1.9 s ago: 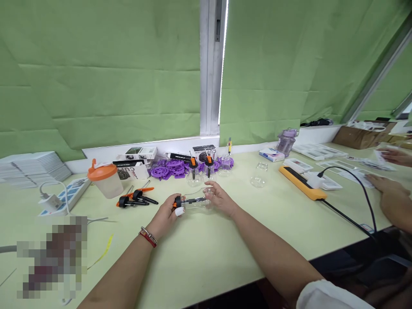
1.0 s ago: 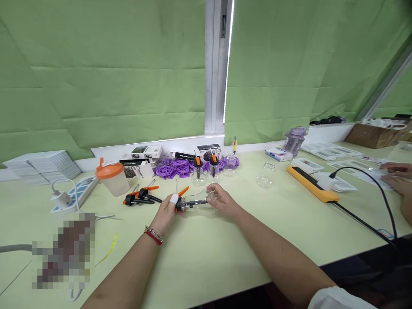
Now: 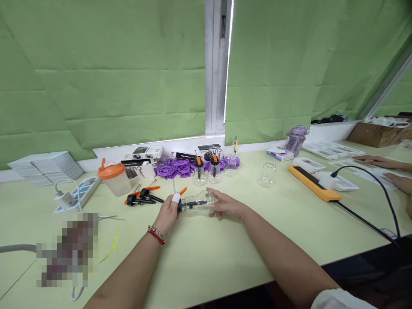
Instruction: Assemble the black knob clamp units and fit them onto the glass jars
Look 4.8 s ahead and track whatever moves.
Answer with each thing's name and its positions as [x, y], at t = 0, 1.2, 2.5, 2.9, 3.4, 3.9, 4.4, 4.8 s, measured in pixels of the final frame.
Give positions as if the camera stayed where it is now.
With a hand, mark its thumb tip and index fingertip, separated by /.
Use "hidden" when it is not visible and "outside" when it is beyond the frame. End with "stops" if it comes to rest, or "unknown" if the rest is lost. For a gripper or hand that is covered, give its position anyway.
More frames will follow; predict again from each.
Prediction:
right hand: [210, 203]/[206, 189] [210, 207]/[206, 187] [210, 204]/[206, 188] [210, 195]/[204, 194] [209, 198]/[206, 189] [208, 204]/[205, 186] [209, 194]/[203, 198] [208, 200]/[204, 192]

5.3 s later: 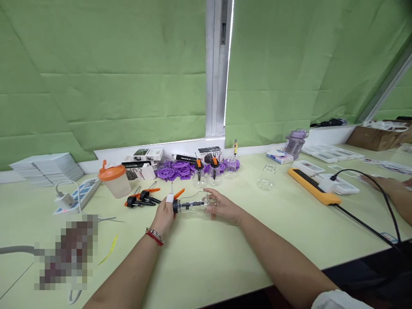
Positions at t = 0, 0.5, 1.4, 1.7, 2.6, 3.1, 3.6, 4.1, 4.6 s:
clear glass jar: [196, 204] [198, 206] [198, 206] [199, 207] [197, 205] [198, 205] [191, 208] [182, 189] [184, 180]
black and orange pump cap: [177, 206] [178, 206] [179, 206] [179, 206] [178, 206] [178, 204] [181, 196] [179, 176] [182, 169]
right hand: [207, 208]/[204, 190] [209, 196]/[206, 206] [209, 195]/[204, 197] [213, 192]/[203, 199] [208, 195]/[204, 199] [209, 195]/[202, 202] [200, 206]/[197, 207] [199, 211]/[196, 203] [198, 214]/[195, 208]

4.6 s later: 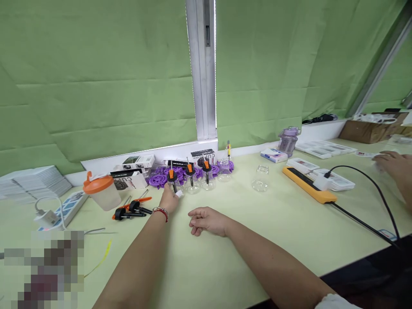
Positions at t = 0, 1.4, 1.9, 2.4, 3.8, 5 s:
clear glass jar: [261, 179] [265, 175] [227, 183] [199, 213] [193, 222] [191, 217]
black and orange pump cap: [135, 206] [126, 200] [149, 212] [144, 214] [172, 222] [171, 222]
left hand: [179, 195]/[173, 183] [131, 196]/[125, 198] [154, 208]/[150, 203] [149, 209]/[147, 210] [171, 212]/[174, 220] [170, 210]/[172, 218]
right hand: [190, 224]/[188, 217] [253, 180]/[270, 179] [220, 189]/[233, 173] [208, 225]/[202, 202] [206, 235]/[194, 212] [203, 215]/[200, 198]

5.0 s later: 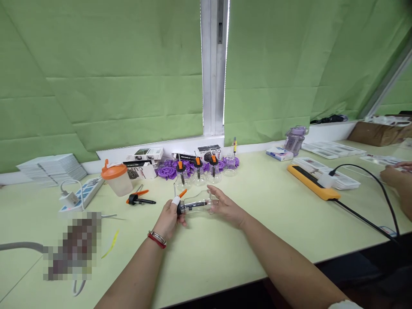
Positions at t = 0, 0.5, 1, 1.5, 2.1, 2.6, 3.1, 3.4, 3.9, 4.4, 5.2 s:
clear glass jar: [200, 203] [200, 203] [199, 203] [200, 204] [200, 205] [199, 205] [199, 206] [198, 203] [196, 202] [192, 201] [192, 200]
right hand: [211, 202]/[208, 187] [210, 204]/[208, 187] [211, 206]/[208, 186] [212, 204]/[208, 190] [211, 201]/[206, 196] [211, 204]/[206, 191] [210, 201]/[205, 194] [210, 205]/[208, 187] [215, 195]/[211, 187] [208, 195]/[195, 184] [204, 199]/[207, 178]

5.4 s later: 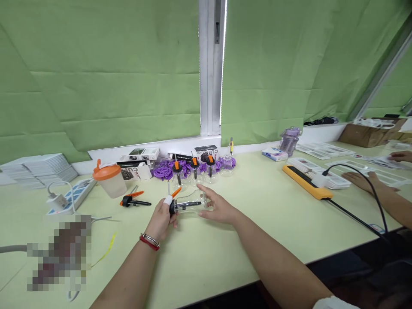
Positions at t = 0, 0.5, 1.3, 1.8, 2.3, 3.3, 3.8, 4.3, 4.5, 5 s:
clear glass jar: [192, 203] [193, 206] [192, 204] [192, 204] [194, 206] [174, 200] [162, 186] stops
black and orange pump cap: [173, 207] [175, 207] [172, 207] [172, 207] [177, 208] [156, 188] [157, 174] stops
left hand: [172, 196]/[175, 205] [174, 197]/[177, 205] [171, 196]/[174, 204] [170, 195]/[174, 204] [175, 197]/[176, 205] [179, 197]/[172, 195] [166, 184]/[159, 181] unknown
right hand: [199, 215]/[198, 185] [202, 202]/[201, 189] [201, 201]/[199, 188] [199, 205]/[199, 186] [203, 195]/[200, 195] [193, 203]/[190, 197] [193, 205]/[187, 201] [194, 204]/[188, 201] [208, 191]/[207, 189] [225, 177]/[236, 169]

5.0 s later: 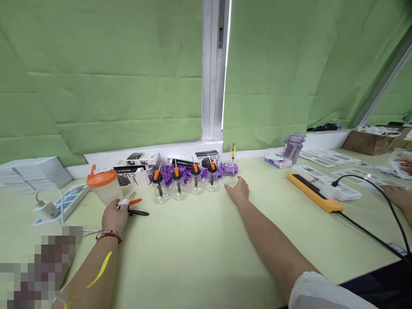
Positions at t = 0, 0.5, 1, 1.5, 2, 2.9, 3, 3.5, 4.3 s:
clear glass jar: [230, 175] [230, 174] [236, 182] [222, 190] [211, 206] [201, 218] [201, 217] [200, 217] [196, 222]
black and orange pump cap: [126, 209] [130, 209] [127, 220] [150, 227] [163, 225] [177, 226] [177, 224] [176, 225] [175, 229]
left hand: [127, 200]/[121, 200] [131, 215]/[135, 201] [129, 229]/[137, 214] [161, 230]/[162, 212] [176, 229]/[173, 210] [187, 234]/[184, 212] [187, 234]/[184, 211] [186, 228]/[182, 207] [173, 209]/[175, 220]
right hand: [227, 184]/[239, 177] [225, 181]/[236, 175] [230, 190]/[244, 179] [220, 198]/[227, 183] [223, 193]/[219, 190] [210, 202]/[207, 203] [209, 203]/[206, 203] [207, 205]/[204, 203] [202, 216]/[202, 203]

